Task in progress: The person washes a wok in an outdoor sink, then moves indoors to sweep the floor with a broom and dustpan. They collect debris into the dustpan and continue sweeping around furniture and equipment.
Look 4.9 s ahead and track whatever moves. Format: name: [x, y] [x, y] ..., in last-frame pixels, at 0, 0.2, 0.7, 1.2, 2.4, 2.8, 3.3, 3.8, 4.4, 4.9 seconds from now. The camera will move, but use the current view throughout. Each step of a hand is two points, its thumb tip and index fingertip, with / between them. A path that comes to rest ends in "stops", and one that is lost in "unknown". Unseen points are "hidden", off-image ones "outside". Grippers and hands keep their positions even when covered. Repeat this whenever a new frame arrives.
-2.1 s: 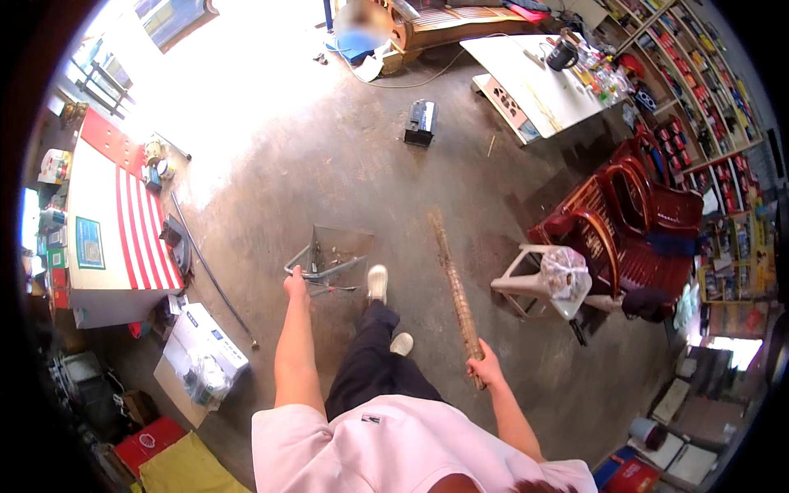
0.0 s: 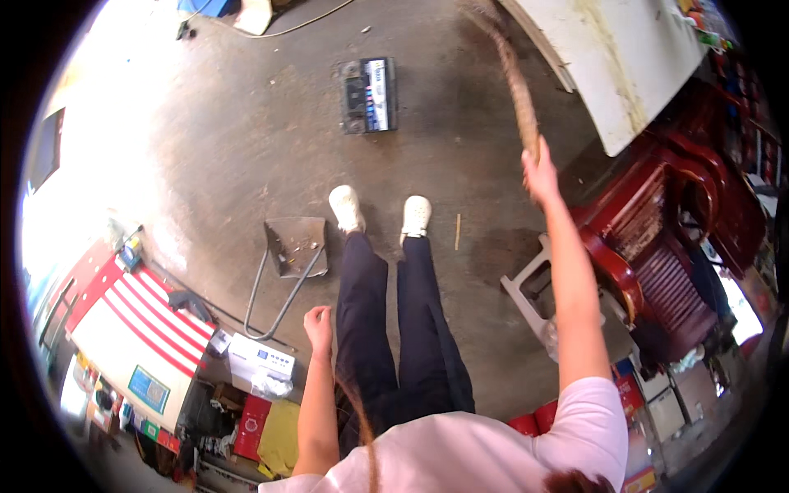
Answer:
straw broom: [514, 76] [479, 96] [385, 232] [284, 189] [315, 181] [315, 192] [316, 175] [406, 89] [361, 203] [383, 104]
black car battery: [369, 95] [369, 95] [369, 95] [369, 95] [427, 88] [485, 85] stops
left hand: [326, 309]/[328, 309] [322, 291]/[324, 290] [393, 317]/[387, 310] [314, 246]/[318, 241] [352, 249]/[356, 247] [354, 255]/[356, 254] [363, 233]/[362, 235] [399, 242]/[392, 221] [277, 288]/[284, 284] [256, 289]/[262, 286]
right hand: [526, 162]/[541, 147] [486, 179]/[505, 165] [394, 389]/[418, 365] [352, 113]/[372, 102] [423, 91]/[431, 95] [486, 93]/[498, 92] [410, 151]/[420, 156] [403, 131]/[414, 133] [359, 264]/[360, 274] [379, 156]/[392, 156]

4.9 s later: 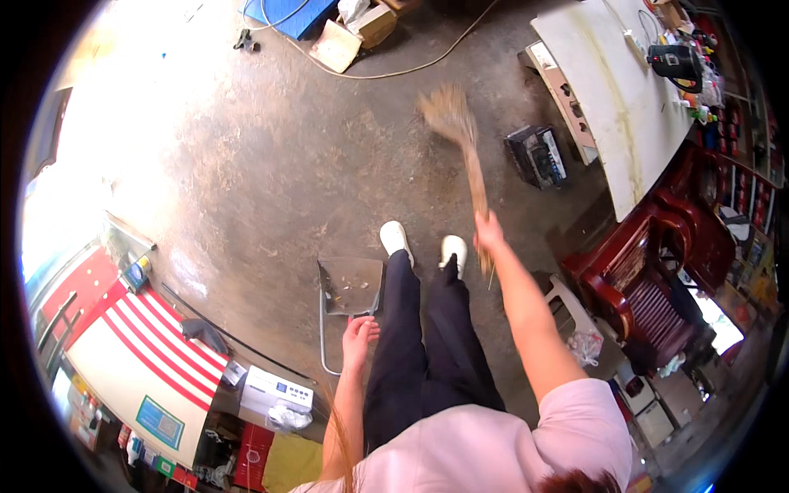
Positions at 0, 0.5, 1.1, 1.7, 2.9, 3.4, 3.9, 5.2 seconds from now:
straw broom: [475, 173] [513, 223] outside outside outside outside outside outside
left hand: [362, 325]/[368, 322] [338, 215]/[339, 211] [332, 65]/[332, 69] outside outside outside outside outside
right hand: [471, 216]/[475, 216] [499, 287]/[496, 294] [560, 39]/[532, 23] outside outside outside outside outside

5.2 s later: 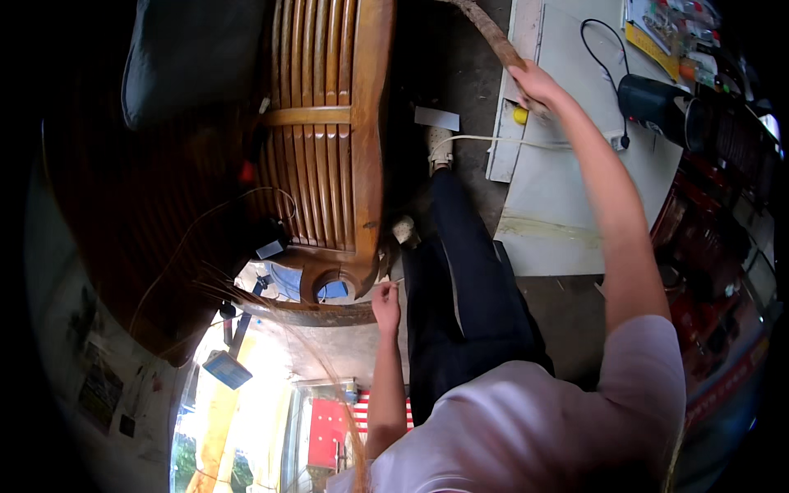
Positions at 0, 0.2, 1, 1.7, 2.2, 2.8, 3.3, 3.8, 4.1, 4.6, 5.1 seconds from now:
straw broom: [492, 35] [453, 96] [483, 249] [472, 287] [467, 143] [484, 140] [488, 159] [494, 178] [483, 203] [440, 234] [451, 252]
white power strip with cord: [613, 142] [613, 142] [613, 142] [613, 142] [580, 116] [543, 83] [543, 113] [545, 112] [551, 137] [568, 222] [583, 222]
left hand: [392, 284]/[393, 285] [360, 283]/[350, 276] [341, 286]/[340, 288] [341, 284]/[340, 289] [340, 290]/[340, 296] [337, 288]/[337, 293] [385, 234]/[373, 221] [495, 122]/[502, 99] [507, 161]/[504, 158] [567, 277]/[566, 270] [495, 293]/[501, 279]
right hand: [511, 74]/[515, 74] [464, 122]/[476, 121] [517, 351]/[498, 338] [483, 360]/[481, 359] [456, 205]/[472, 190] [465, 202]/[483, 186] [477, 255]/[486, 232] [489, 302]/[497, 278] [484, 314]/[490, 291] [452, 315]/[458, 296] [454, 321]/[457, 305]

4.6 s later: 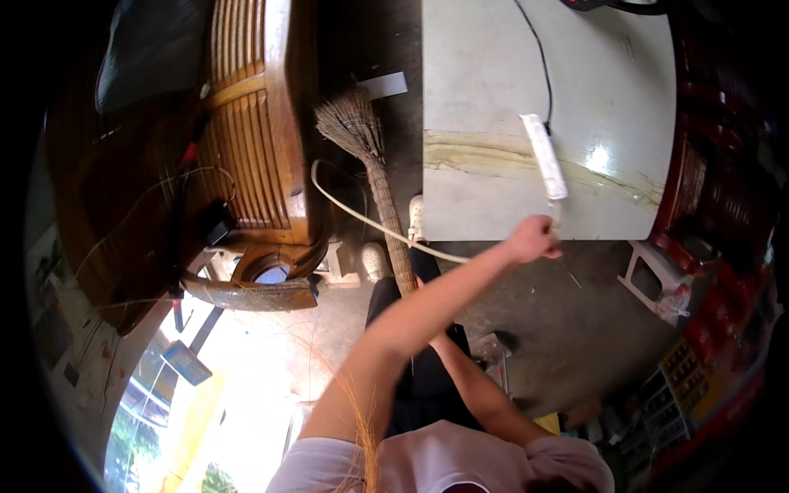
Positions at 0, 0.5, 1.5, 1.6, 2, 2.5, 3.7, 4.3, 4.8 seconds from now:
straw broom: [382, 197] [402, 224] [445, 334] [454, 333] [492, 361] [486, 408] [359, 30] [431, 91] [362, 169]
white power strip with cord: [544, 157] [568, 153] stops
left hand: [557, 235]/[556, 229] [448, 263]/[455, 243] [442, 309]/[449, 298] [446, 303]/[452, 292] [489, 317]/[489, 314] [449, 356]/[456, 343] [268, 280]/[267, 276] [267, 286]/[269, 287] [268, 274]/[268, 275]
right hand: [404, 303]/[414, 279] [412, 313]/[420, 295] [439, 392]/[438, 384] [446, 397]/[445, 389] [466, 418]/[469, 410] [471, 428]/[460, 430] [351, 61]/[363, 56] [406, 132]/[422, 136] [348, 226]/[337, 235]

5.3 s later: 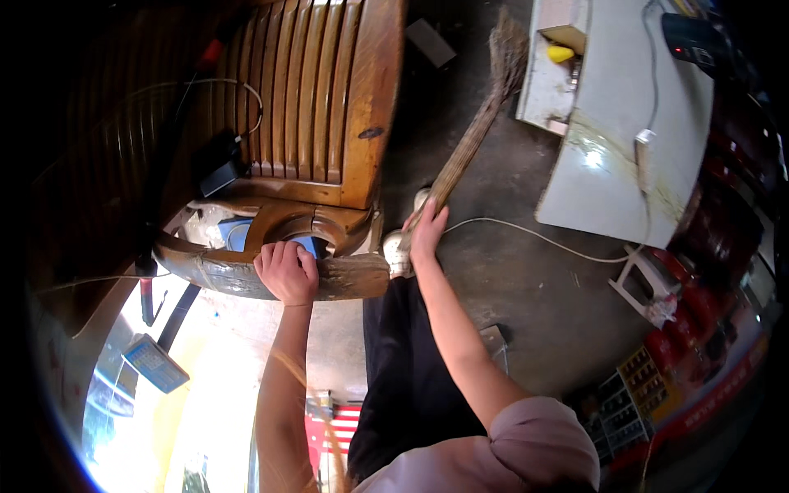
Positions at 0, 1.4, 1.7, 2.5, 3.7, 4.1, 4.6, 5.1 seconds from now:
straw broom: [478, 126] [465, 138] [451, 111] [459, 75] [449, 110] [448, 112] [476, 120] [524, 174]
crumpled white paper scrap: hidden hidden hidden hidden [497, 69] [401, 116] stops
left hand: [300, 247]/[300, 249] [301, 248]/[299, 253] [303, 250]/[300, 255] [300, 255]/[300, 260] [297, 259]/[299, 265] [300, 258]/[299, 264] [303, 253]/[302, 258] [305, 250]/[303, 254]
right hand: [433, 198]/[428, 202] [433, 205]/[423, 211] [410, 200]/[424, 193] [426, 120]/[435, 130] [411, 174]/[389, 179] [413, 199]/[402, 206] [477, 184]/[475, 178] [498, 285]/[493, 277]

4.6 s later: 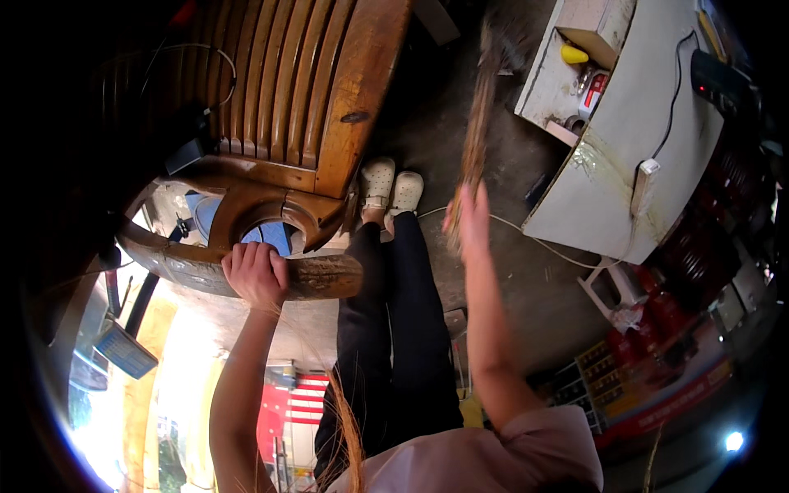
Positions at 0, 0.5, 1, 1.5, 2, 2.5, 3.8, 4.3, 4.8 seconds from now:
straw broom: [478, 117] [521, 187] [482, 219] [538, 162] [506, 236] [482, 223] [452, 117] [415, 80] [440, 165]
left hand: [273, 249]/[271, 254] [275, 246]/[273, 250] [276, 245]/[273, 247] [277, 244]/[273, 246] [278, 246]/[273, 248] [278, 246]/[274, 247] [273, 251]/[269, 257] [269, 263]/[266, 269] [267, 257]/[263, 258]
right hand: [468, 187]/[466, 179] [475, 298]/[471, 286] [461, 348]/[448, 342] [515, 227]/[494, 234] [483, 358]/[451, 375] [468, 315]/[448, 328] [451, 256]/[464, 247] [403, 79]/[411, 73] [475, 242]/[489, 237]

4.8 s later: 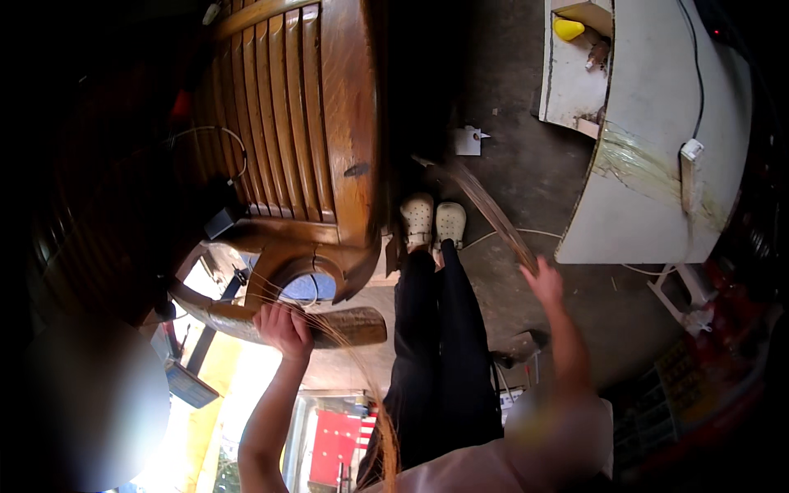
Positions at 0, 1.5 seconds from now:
straw broom: [475, 191] [502, 221]
white rectangular card: [466, 141] [477, 184]
right hand: [522, 267]/[537, 260] [559, 295]/[577, 290]

